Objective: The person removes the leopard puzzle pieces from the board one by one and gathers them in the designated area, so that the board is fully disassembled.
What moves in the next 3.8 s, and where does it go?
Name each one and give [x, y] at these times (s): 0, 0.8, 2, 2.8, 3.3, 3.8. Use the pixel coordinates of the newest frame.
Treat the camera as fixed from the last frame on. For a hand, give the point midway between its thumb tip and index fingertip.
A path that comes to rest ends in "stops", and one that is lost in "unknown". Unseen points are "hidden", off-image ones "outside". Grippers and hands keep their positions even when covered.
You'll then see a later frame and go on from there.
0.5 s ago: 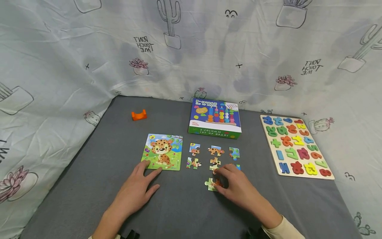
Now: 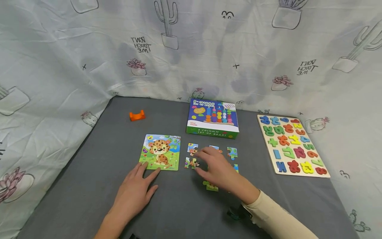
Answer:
green leopard puzzle corner piece: [146, 162] [148, 163] [146, 162] [160, 161] [181, 163] [189, 173]
right hand: [192, 165] [155, 158] [150, 158] [164, 156] [184, 162] [192, 173]

